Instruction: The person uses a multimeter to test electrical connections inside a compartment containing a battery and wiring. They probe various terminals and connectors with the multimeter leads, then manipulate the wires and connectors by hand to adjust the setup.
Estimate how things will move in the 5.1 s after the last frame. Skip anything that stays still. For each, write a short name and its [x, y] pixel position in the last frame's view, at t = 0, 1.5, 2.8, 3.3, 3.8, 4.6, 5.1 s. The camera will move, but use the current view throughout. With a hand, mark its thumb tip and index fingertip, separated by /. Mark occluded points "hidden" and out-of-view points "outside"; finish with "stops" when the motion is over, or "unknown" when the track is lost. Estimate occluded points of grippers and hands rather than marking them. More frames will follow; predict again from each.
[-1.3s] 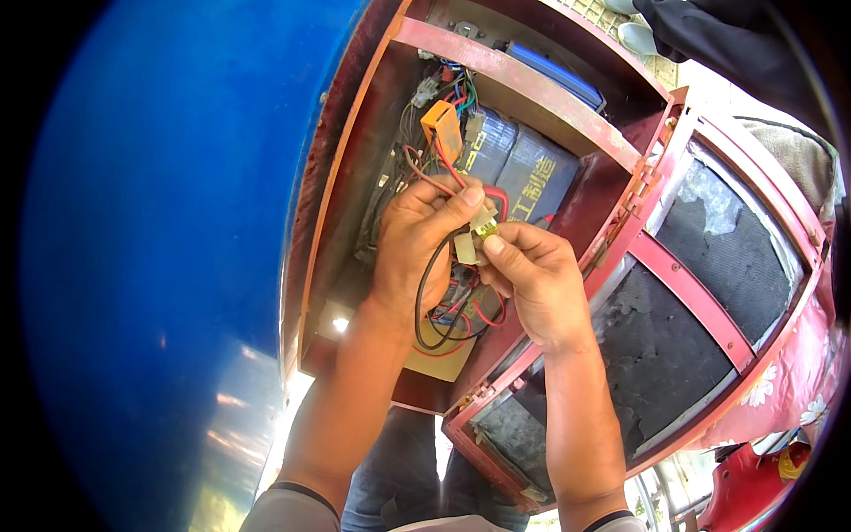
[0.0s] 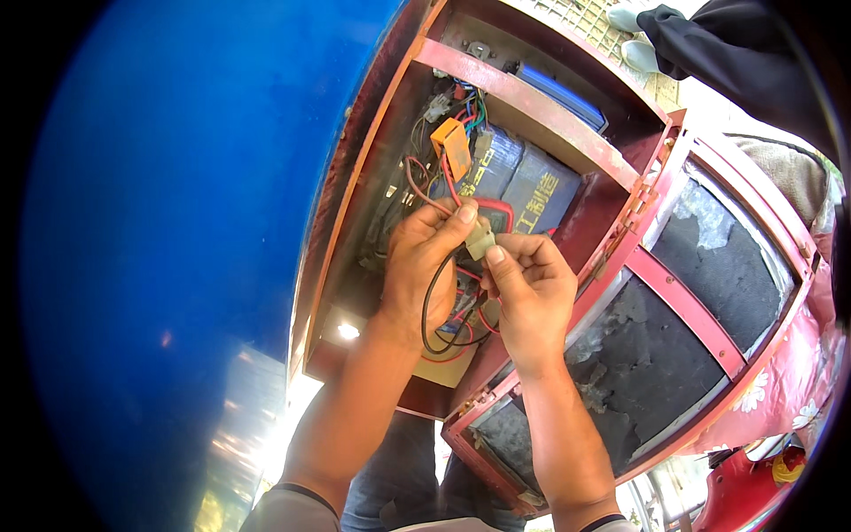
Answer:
beige plastic wire connector: [480, 239] [513, 205] hidden hidden hidden hidden hidden
wiring harness with white and red plugs: [447, 104] [447, 104] [447, 104] [447, 105] [444, 104] [443, 139] [439, 118]
left hand: [466, 210]/[474, 207] [448, 227]/[437, 202] [415, 182]/[420, 190] [405, 186]/[412, 183] [427, 147]/[408, 147] [438, 171]/[431, 159] [426, 135]/[428, 126]
right hand: [492, 248]/[493, 241] [514, 211]/[510, 193] [524, 236]/[504, 196] [528, 237]/[511, 205] [523, 238]/[515, 209] [519, 236]/[514, 210] [517, 233]/[514, 213]

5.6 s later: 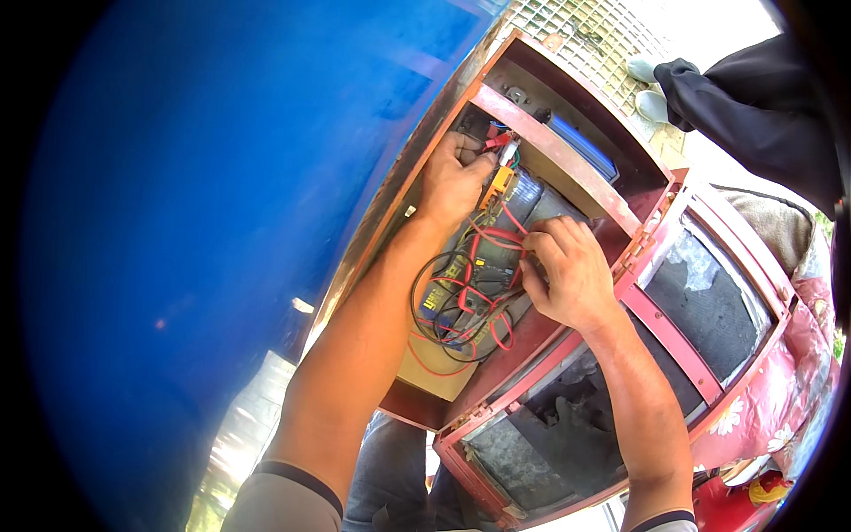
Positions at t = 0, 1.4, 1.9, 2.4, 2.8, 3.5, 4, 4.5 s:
beige plastic wire connector: hidden [515, 249] [487, 225] [478, 238] [455, 230] [413, 216] stops
orange terminal block: [499, 186] [485, 178] [466, 175] [470, 175] [465, 166] [453, 158] hidden hidden
wiring harness with white and red plugs: [492, 146] [496, 143] [483, 136] [483, 136] [483, 136] [490, 150] [496, 123] [486, 125]
left hand: [493, 155]/[485, 146] [493, 164]/[483, 145] [467, 161]/[445, 140] [469, 201]/[435, 160] [501, 232]/[500, 197] [504, 211]/[493, 174] [500, 191]/[493, 151] [489, 179]/[480, 150]
right hand: [532, 264]/[531, 245] [552, 272]/[552, 243] [538, 275]/[551, 256] [536, 278]/[548, 259] [538, 276]/[551, 258] [523, 285]/[540, 269] [510, 301]/[528, 285] [509, 308]/[526, 291]

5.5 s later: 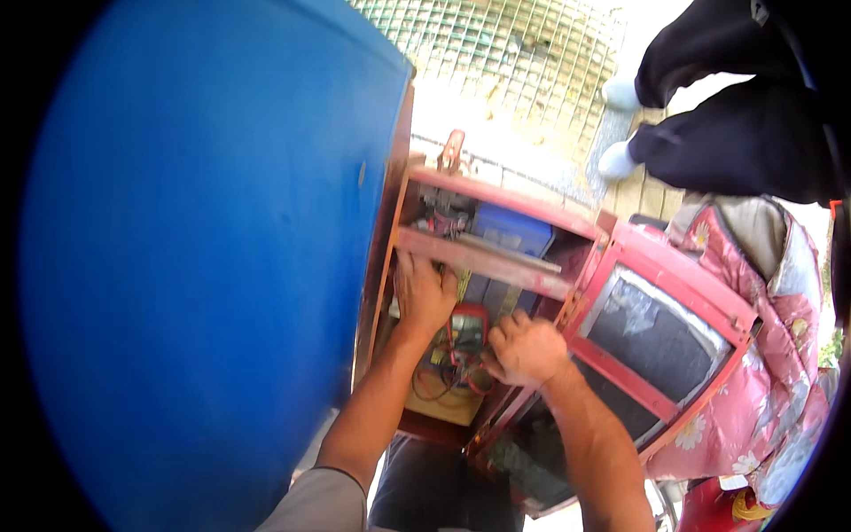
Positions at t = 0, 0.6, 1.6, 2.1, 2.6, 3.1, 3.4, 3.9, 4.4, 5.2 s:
orange terminal block: hidden [423, 273] [423, 273] [423, 273] [423, 273] [423, 273] [423, 273] [421, 271] [440, 271] [462, 279]
wiring harness with white and red plugs: [441, 215] [441, 215] [441, 215] [426, 285] [423, 299] [423, 311] [423, 252] stops
black multimeter test lead: [448, 376] [480, 364] [495, 362] [488, 361] [484, 361] [485, 361] [485, 361] [483, 361] [484, 363] [494, 384]
left hand: [444, 269]/[423, 240] [470, 363]/[472, 345] [458, 351]/[451, 334] [429, 289]/[421, 277] [425, 298]/[429, 293] [440, 315]/[434, 295] [448, 330]/[433, 308] [435, 283]/[406, 255] [444, 282]/[426, 259] [484, 310]/[461, 269]
right hand: [488, 357]/[502, 342] [493, 344]/[504, 323] [503, 326]/[509, 318] [504, 326]/[512, 319] [502, 326]/[511, 319] [504, 326]/[509, 317] [505, 326]/[514, 319] [506, 325]/[511, 318] [504, 328]/[512, 321] [512, 332]/[505, 314]

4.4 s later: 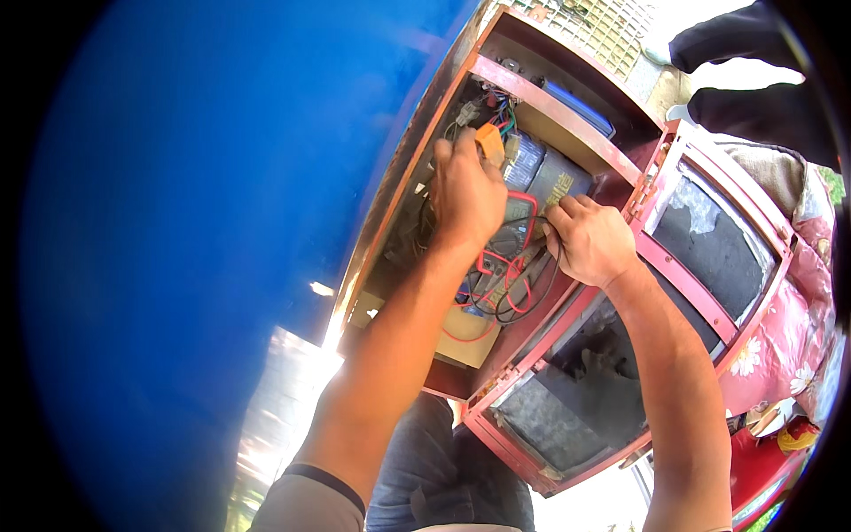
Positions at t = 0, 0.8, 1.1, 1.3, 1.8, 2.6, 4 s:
orange terminal block: [489, 144] [515, 155] [521, 151] [525, 152] [519, 152] [519, 152] [510, 159]
wiring harness with white and red plugs: [481, 106] [481, 106] [481, 106] [481, 106] [496, 110] [495, 99] [497, 121]
black multimeter test lead: [524, 270] [538, 296] [513, 284] stops
left hand: [489, 161]/[469, 133] [535, 198]/[510, 151] [535, 198]/[516, 148] [538, 193]/[522, 154] [492, 123]/[481, 97] [499, 125]/[492, 112] [483, 129]/[482, 114]
right hand: [550, 230]/[559, 223] [558, 236]/[556, 210] [554, 197]/[529, 140] [541, 185]/[525, 132] [536, 171]/[516, 135] [536, 168]/[516, 134] [533, 175]/[514, 142]

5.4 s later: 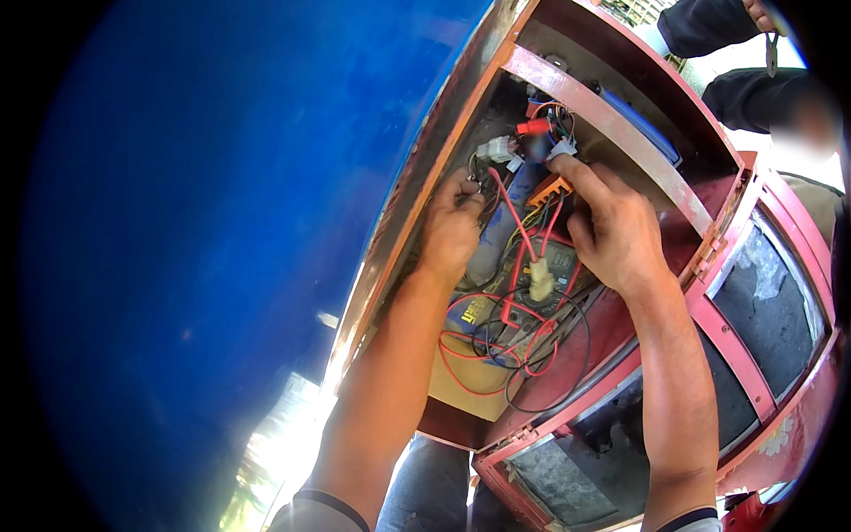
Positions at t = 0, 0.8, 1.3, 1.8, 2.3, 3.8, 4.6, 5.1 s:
orange terminal block: [549, 192] [551, 191] [553, 193] [549, 192] [554, 191] [542, 174] stops
wiring harness with white and red plugs: [512, 144] [512, 154] [516, 153] [530, 151] [541, 144] [510, 156] [513, 142] [525, 127]
left hand: [480, 196]/[469, 170] [472, 204]/[480, 189] [501, 179]/[508, 144] [500, 145]/[513, 159] [527, 152]/[523, 154] [504, 116]/[504, 116] [509, 165]/[493, 133] [525, 162]/[502, 126]
right hand: [582, 214]/[556, 168] [581, 214]/[558, 169] [582, 212]/[560, 169] [580, 211]/[558, 172] [584, 212]/[561, 173] [658, 127]/[701, 98] [641, 162]/[685, 117] [644, 163]/[685, 117]

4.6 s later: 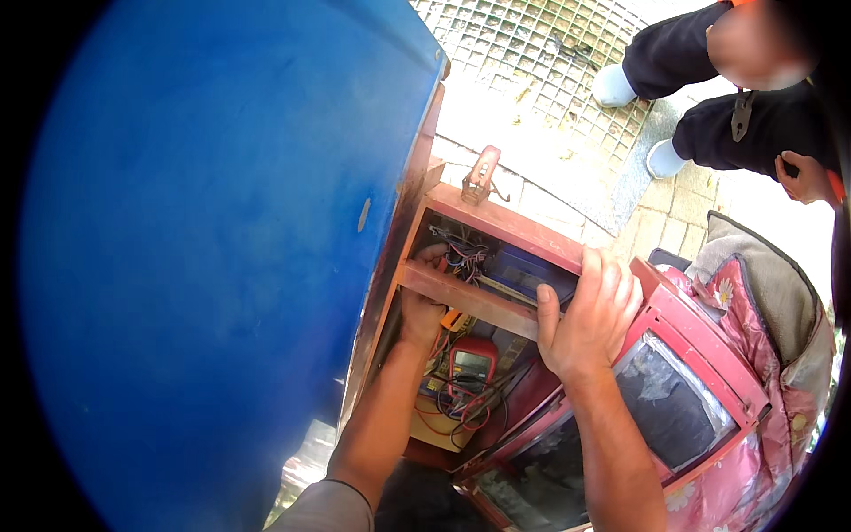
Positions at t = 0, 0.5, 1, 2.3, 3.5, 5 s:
orange terminal block: [456, 319] [456, 319] [456, 319] [456, 319] hidden [479, 316]
wiring harness with white and red plugs: [456, 257] [456, 257] [459, 256] [463, 241] [451, 290] [455, 284]
left hand: [453, 279]/[440, 250] [455, 289]/[439, 258] [452, 276]/[463, 252] [461, 256]/[461, 248] [527, 325]/[473, 288] [534, 336]/[506, 320]
right hand: [541, 291]/[590, 245] [544, 292]/[589, 246] [544, 292]/[589, 247] [549, 272]/[589, 239] [575, 247]/[609, 218] [575, 247]/[608, 217]

